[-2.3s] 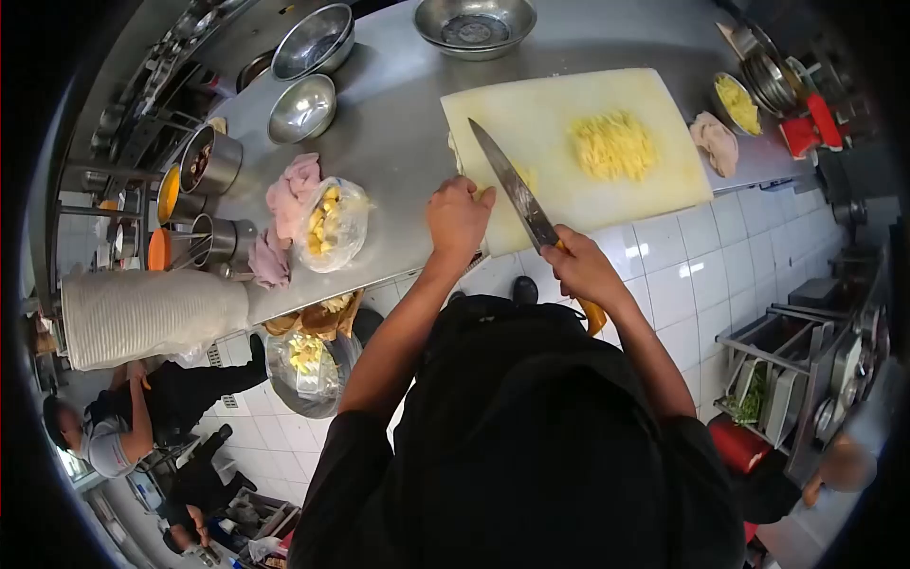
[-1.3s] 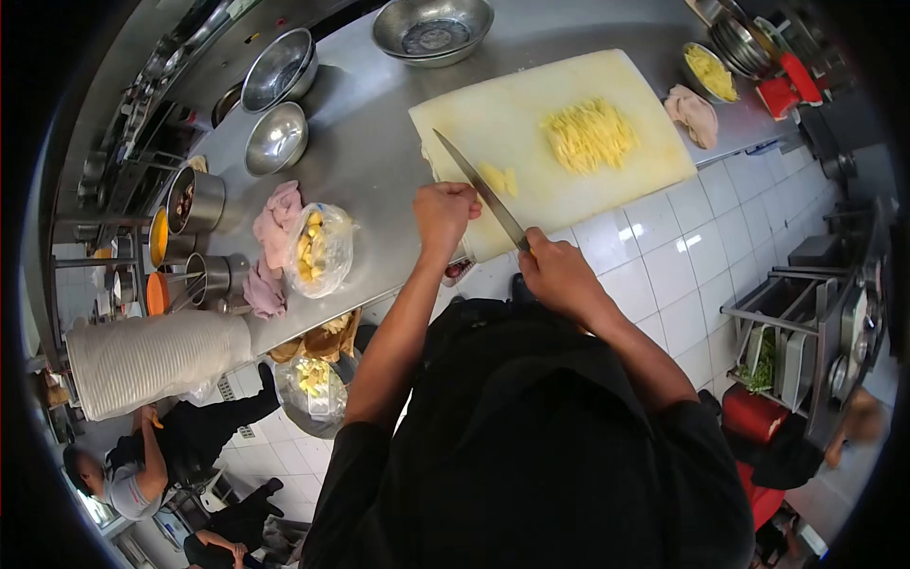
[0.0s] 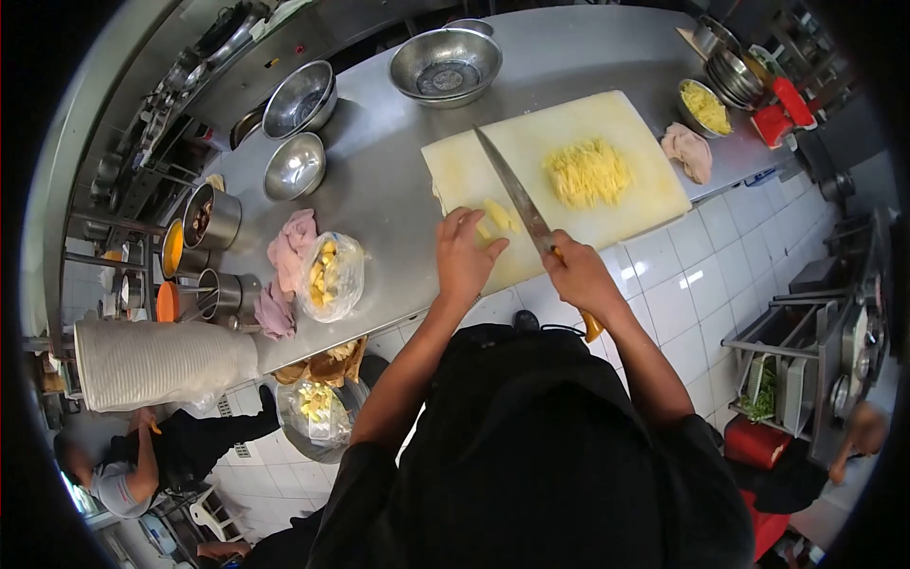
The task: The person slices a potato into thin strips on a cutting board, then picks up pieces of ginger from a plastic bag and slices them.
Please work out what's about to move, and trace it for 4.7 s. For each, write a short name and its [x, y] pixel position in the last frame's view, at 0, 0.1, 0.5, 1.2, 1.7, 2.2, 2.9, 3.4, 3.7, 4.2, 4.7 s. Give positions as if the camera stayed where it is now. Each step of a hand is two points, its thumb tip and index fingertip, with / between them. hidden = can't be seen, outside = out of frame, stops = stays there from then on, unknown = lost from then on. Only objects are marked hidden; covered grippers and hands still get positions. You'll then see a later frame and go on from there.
large knife with orange handle: [532, 220] [544, 218] [564, 235] [568, 240] [567, 240] [566, 241] [567, 241] [563, 239] [552, 238] [519, 236] [496, 210]
left hand: [500, 239]/[483, 210] [511, 235]/[499, 202] [513, 230]/[509, 208] [510, 218]/[506, 207] [518, 204]/[512, 199] [474, 213]/[472, 203] [486, 204]/[481, 204] [473, 222]/[463, 215] [489, 228]/[494, 215] stops
right hand: [546, 255]/[552, 250] [556, 253]/[561, 250] [576, 264]/[582, 265] [580, 270]/[585, 265] [579, 269]/[585, 269] [579, 268]/[584, 265] [581, 269]/[584, 265] [578, 265]/[582, 261] [567, 267]/[572, 259] [535, 261]/[543, 255] [511, 237]/[518, 226]

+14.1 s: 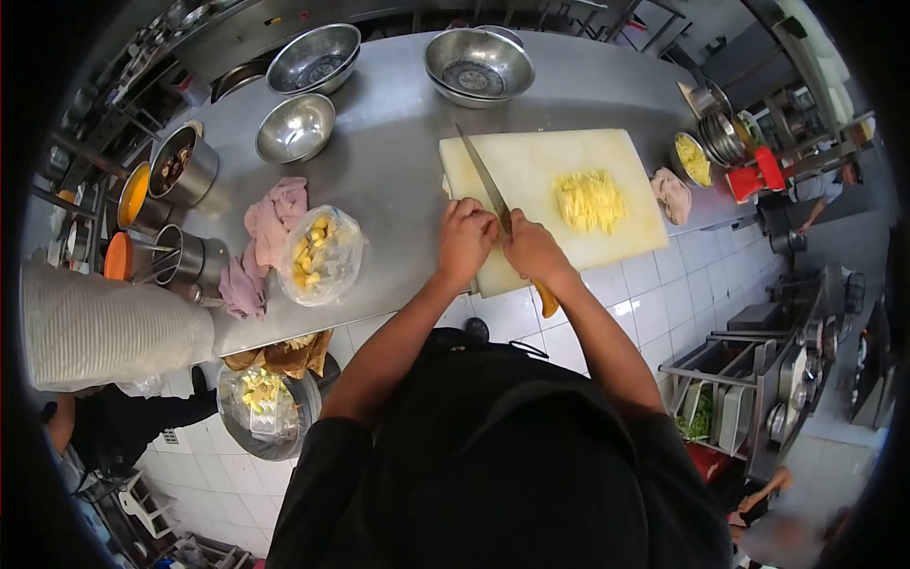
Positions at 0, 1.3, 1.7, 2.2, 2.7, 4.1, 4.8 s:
large knife with orange handle: [502, 212] [506, 215] [499, 216] [505, 225] [498, 215] [497, 233] [587, 203]
small bunch of yellow potato slices: [499, 233] [498, 231] [495, 230] [498, 237] hidden [507, 222] [573, 204]
left hand: [493, 224]/[493, 220] [491, 223]/[491, 217] [488, 231]/[488, 225] [488, 233]/[488, 228] [488, 235]/[488, 229] [469, 229]/[468, 221] [566, 223]/[563, 210]
right hand: [508, 237]/[513, 231] [511, 235]/[515, 232] [506, 239]/[510, 235] [509, 249]/[515, 246] [501, 238]/[506, 237] [504, 258]/[507, 254] [590, 243]/[601, 229]

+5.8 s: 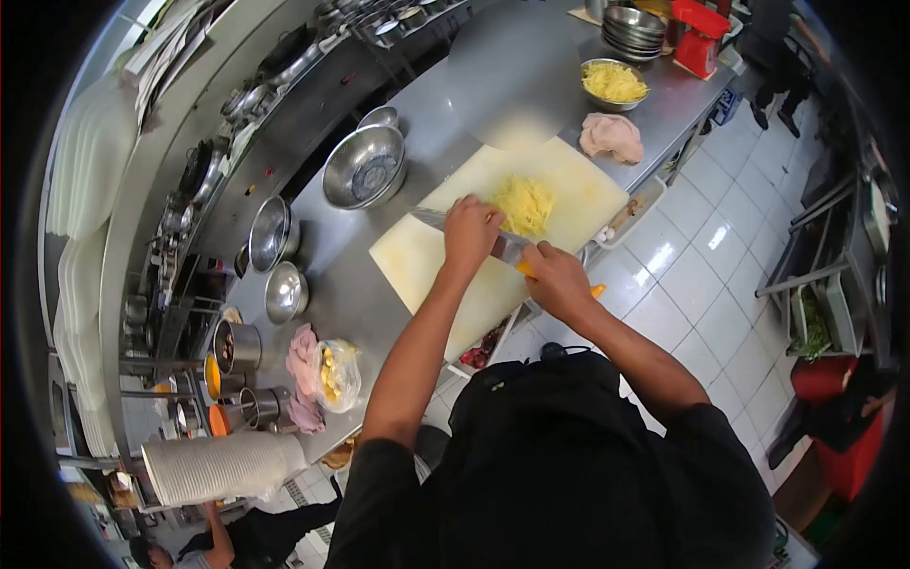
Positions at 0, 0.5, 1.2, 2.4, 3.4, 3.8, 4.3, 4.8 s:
large knife with orange handle: [503, 248] [470, 280] [449, 270] stops
left hand: [498, 218]/[494, 214] [403, 268]/[399, 261] [315, 388]/[309, 384] [325, 403]/[312, 403] [320, 384]/[317, 381] [343, 388]/[337, 382] [333, 371]/[328, 365] [335, 362]/[321, 350]
right hand: [533, 275]/[530, 257] [505, 311]/[499, 288] [477, 301]/[476, 279] [474, 362]/[465, 349] [501, 307]/[493, 295] [520, 312]/[511, 300] [513, 314]/[505, 302] [508, 312]/[501, 301]

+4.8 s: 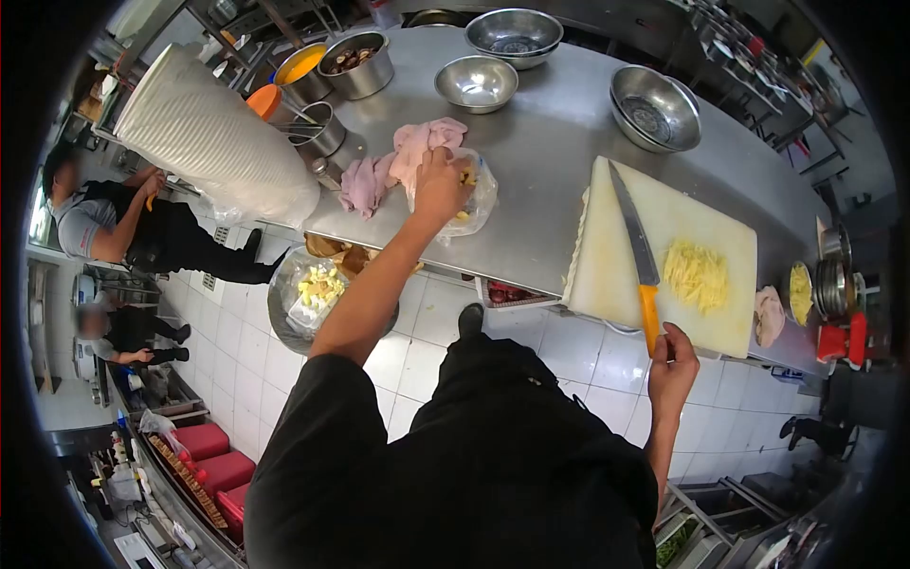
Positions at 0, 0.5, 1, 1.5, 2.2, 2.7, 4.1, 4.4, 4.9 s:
large knife with orange handle: [644, 260] [644, 260] [644, 260] [644, 260] [644, 260] [643, 265] [636, 310] [658, 320] [648, 325]
peeled ginger piece: hidden hidden hidden hidden [445, 174] [620, 271] [627, 277] stops
left hand: [466, 186]/[468, 163] [474, 196]/[481, 175] [481, 194]/[479, 179] [471, 190]/[472, 179] [444, 181]/[440, 174] [613, 274]/[622, 264] [625, 273]/[626, 267] stops
right hand: [662, 339]/[665, 327] [651, 310]/[655, 298] [667, 325]/[671, 313] [671, 353]/[676, 338] [662, 339]/[673, 320] [644, 325]/[660, 301] [638, 343]/[644, 333] [656, 350]/[661, 342] [647, 356]/[652, 347]

